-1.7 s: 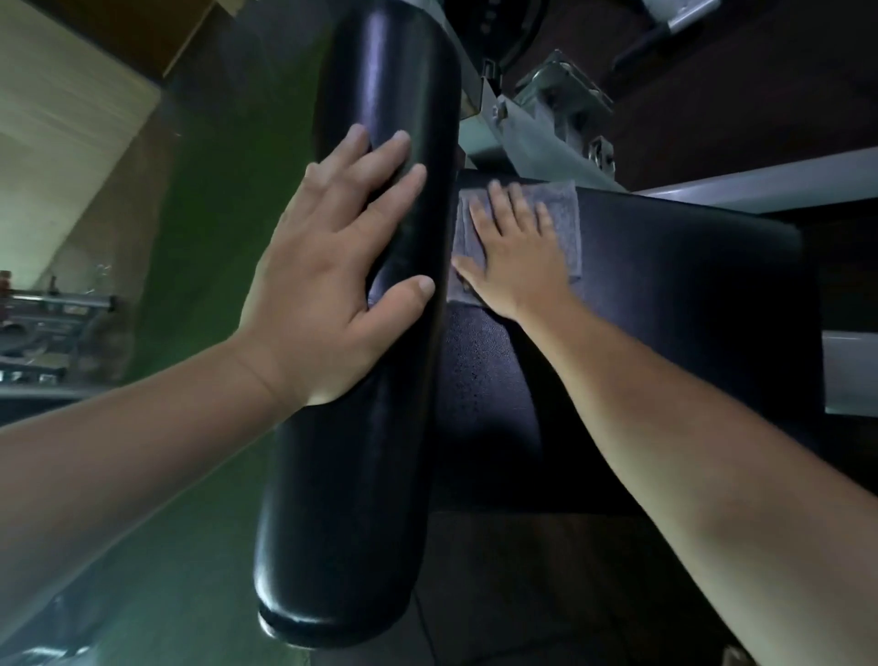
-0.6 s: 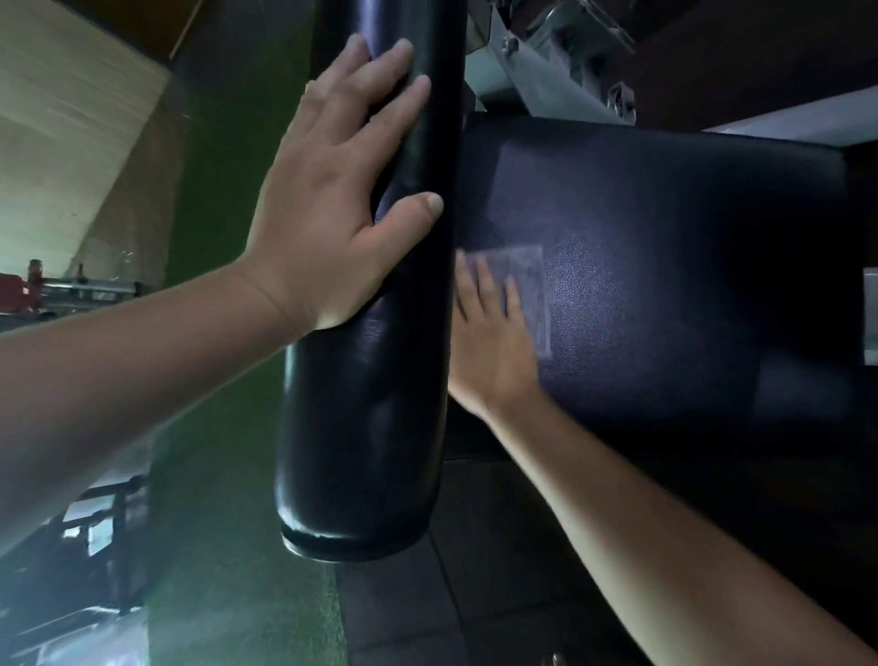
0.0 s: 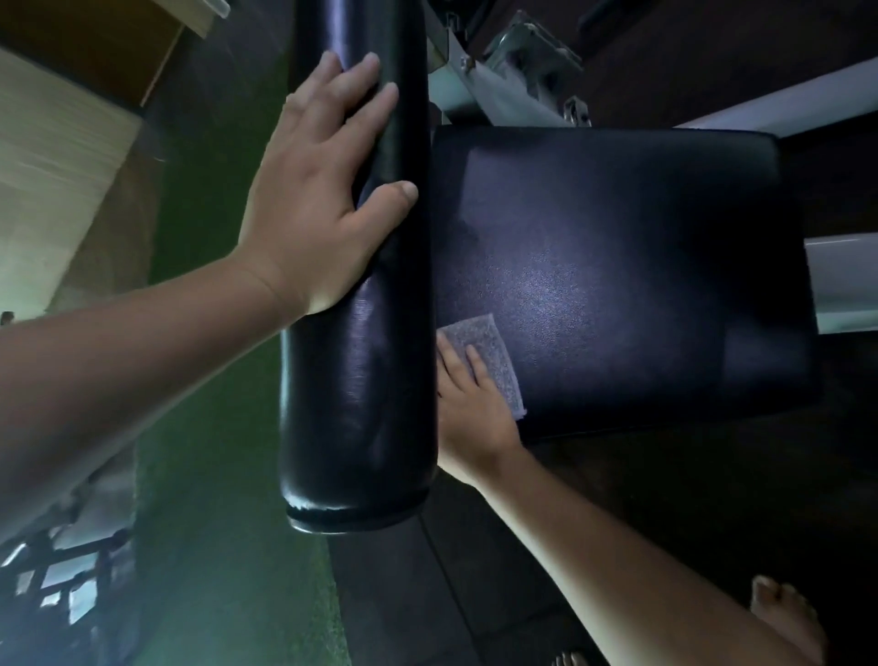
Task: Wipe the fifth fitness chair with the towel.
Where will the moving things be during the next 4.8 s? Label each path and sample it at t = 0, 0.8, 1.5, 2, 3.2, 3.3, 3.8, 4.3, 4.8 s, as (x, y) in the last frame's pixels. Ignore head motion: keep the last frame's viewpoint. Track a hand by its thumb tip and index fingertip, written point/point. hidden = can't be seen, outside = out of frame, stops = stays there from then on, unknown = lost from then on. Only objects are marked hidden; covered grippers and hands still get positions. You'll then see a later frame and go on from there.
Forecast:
gray folded towel: (473, 368) (657, 306) (561, 339) (675, 256) (480, 221) (515, 209) (665, 304) (558, 299) (492, 261)
right hand: (413, 421)/(414, 361) (596, 293)/(651, 248) (515, 347)/(537, 289) (607, 260)/(652, 210) (422, 246)/(434, 197) (490, 214)/(509, 163) (600, 302)/(641, 252) (495, 296)/(512, 243) (436, 290)/(448, 237)

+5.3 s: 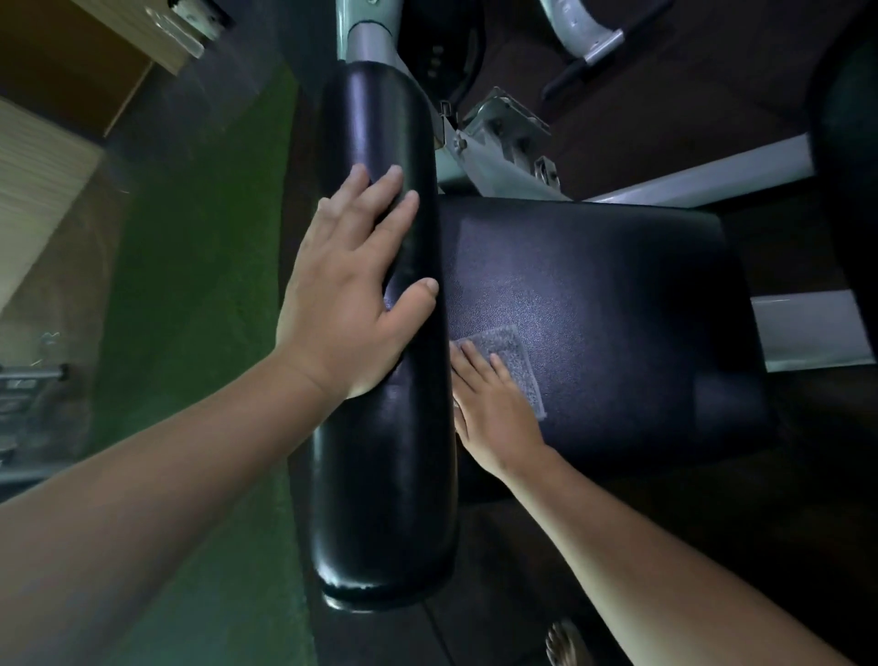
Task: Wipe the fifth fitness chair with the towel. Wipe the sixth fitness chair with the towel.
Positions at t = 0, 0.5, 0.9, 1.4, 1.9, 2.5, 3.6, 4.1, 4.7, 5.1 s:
gray folded towel: (494, 378) (505, 300) (339, 332) (342, 276) (343, 285) (339, 315) hidden hidden hidden hidden
left hand: (424, 277)/(405, 199) (436, 264)/(405, 177) (301, 331)/(285, 234) (319, 356)/(304, 238) (315, 391)/(302, 242) (314, 389)/(299, 255) unknown
right hand: (453, 401)/(444, 356) (513, 316)/(484, 279) (289, 334)/(320, 264) (321, 304)/(337, 205) (326, 309)/(349, 211) (341, 325)/(341, 261) unknown

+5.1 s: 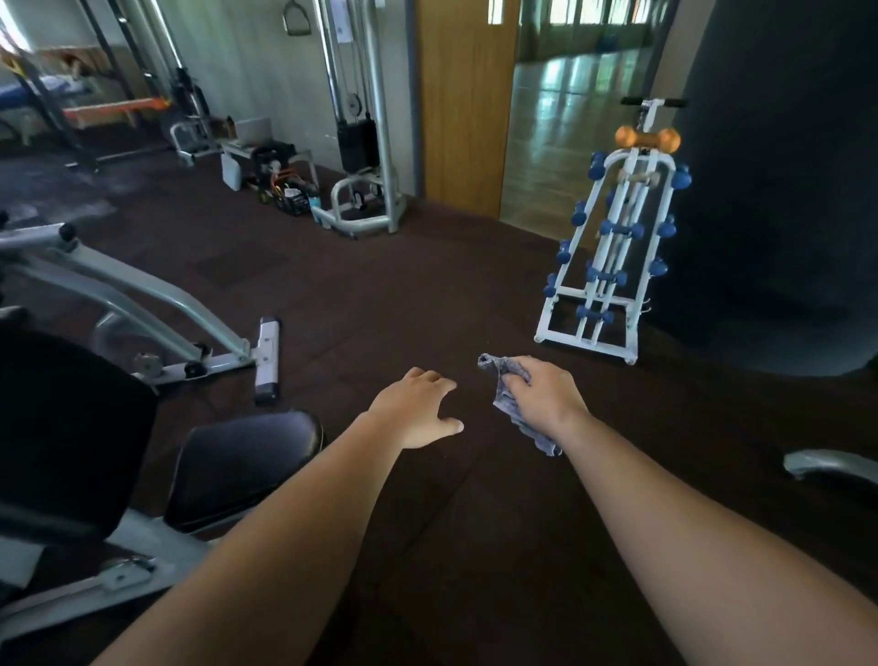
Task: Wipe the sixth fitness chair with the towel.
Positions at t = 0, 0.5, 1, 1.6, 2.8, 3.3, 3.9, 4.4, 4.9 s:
gray folded towel: (513, 395) (411, 306) (286, 345) (240, 407) (254, 442) (238, 469) (192, 480) (202, 443) (210, 436)
left hand: (461, 420)/(454, 379) (388, 338)/(364, 319) (279, 388)/(243, 389) (256, 453)/(219, 469) (295, 480)/(225, 505) (294, 482)/(227, 508) (293, 478)/(227, 508) stops
right hand: (511, 373)/(497, 371) (401, 300)/(389, 300) (280, 339)/(268, 345) (228, 403)/(219, 412) (250, 449)/(229, 464) (231, 485)/(203, 499) (191, 495)/(163, 503) (199, 456)/(174, 458) (216, 449)/(191, 450)

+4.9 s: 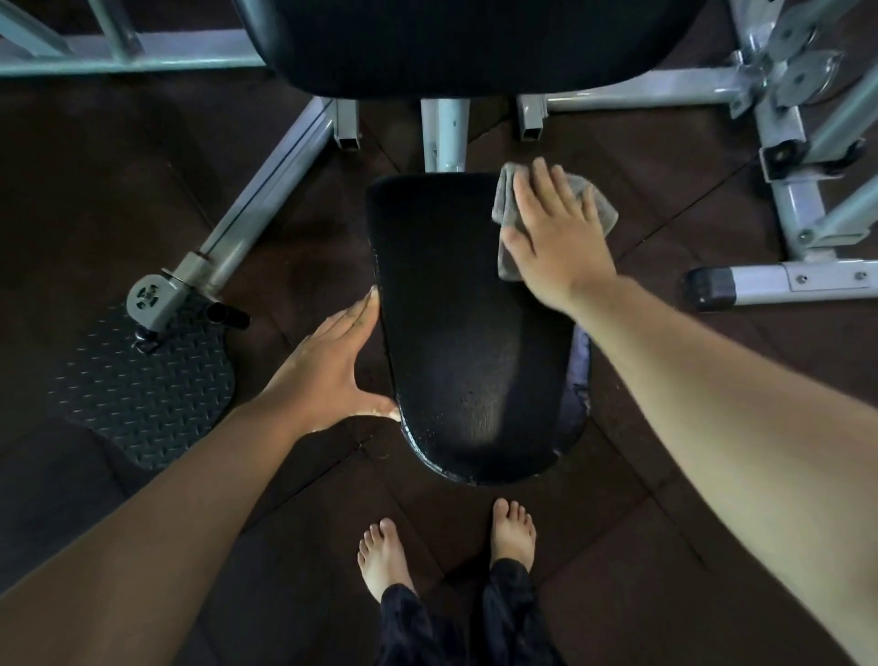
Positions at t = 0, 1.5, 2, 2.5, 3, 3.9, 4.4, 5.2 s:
gray folded towel: (549, 220) (469, 365) (471, 380) (490, 409) (527, 363) (429, 224) (445, 230) (537, 328)
left hand: (404, 412)/(372, 285) (412, 432)/(379, 315) stops
right hand: (510, 240)/(522, 190) (417, 375)/(420, 314) (420, 401)/(428, 334) (440, 421)/(442, 354) (484, 358)/(487, 297) (374, 218)/(385, 165) (396, 231)/(401, 179) (490, 313)/(498, 256)

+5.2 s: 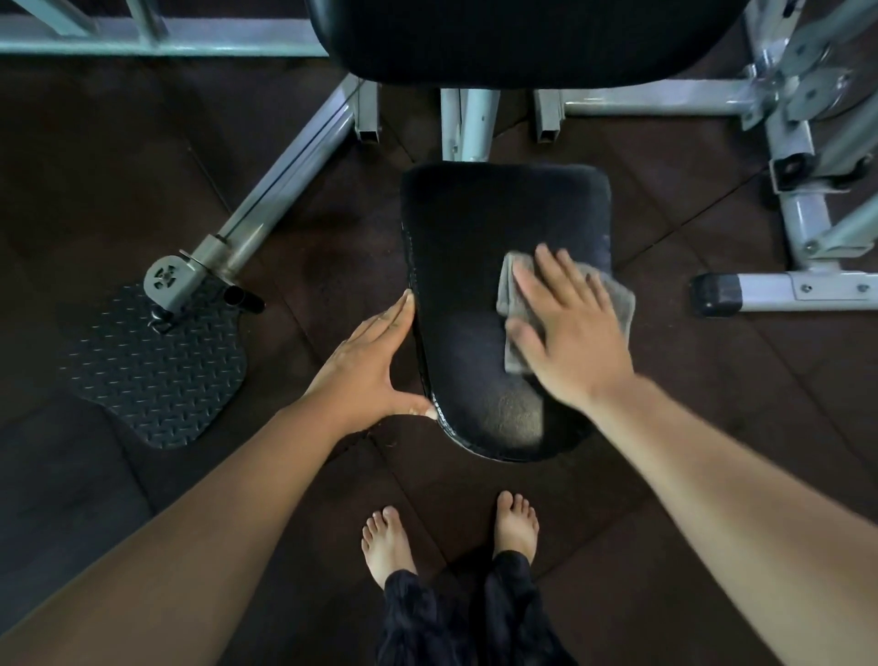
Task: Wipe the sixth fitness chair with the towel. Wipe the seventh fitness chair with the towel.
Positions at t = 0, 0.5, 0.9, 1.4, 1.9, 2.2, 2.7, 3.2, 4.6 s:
gray folded towel: (562, 313) (520, 372) (512, 394) (507, 359) (462, 263) (319, 166) hidden hidden hidden
left hand: (435, 410)/(409, 290) (432, 410)/(408, 293) (433, 406)/(408, 292) (433, 406)/(407, 289) (378, 370)/(356, 255) (164, 412)/(91, 246) unknown
right hand: (519, 297)/(527, 243) (464, 372)/(476, 317) (463, 401)/(464, 341) (452, 352)/(462, 298) (450, 251)/(445, 208) (209, 117)/(217, 52) unknown

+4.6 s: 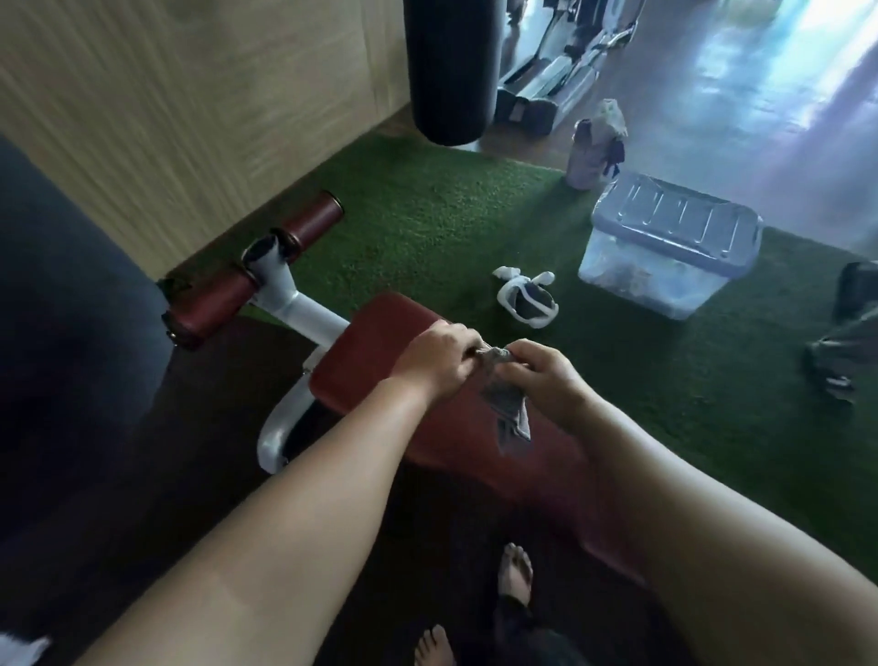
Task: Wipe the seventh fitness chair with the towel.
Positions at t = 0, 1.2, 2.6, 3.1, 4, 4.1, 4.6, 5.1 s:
gray folded towel: (505, 395) (404, 334) (404, 332) (417, 343) (410, 325) (441, 347) (432, 349) (408, 346)
left hand: (470, 358)/(474, 351) (379, 322)/(373, 322) (380, 365)/(362, 344) (381, 366)/(362, 344) (380, 366)/(362, 343) (380, 366)/(362, 343) (380, 366)/(361, 343) (365, 387)/(339, 368)
right hand: (496, 369)/(501, 370) (408, 309)/(405, 313) (392, 351)/(390, 320) (404, 358)/(402, 327) (403, 342)/(402, 312) (428, 362)/(425, 331) (418, 367)/(414, 337) (397, 365)/(383, 336)

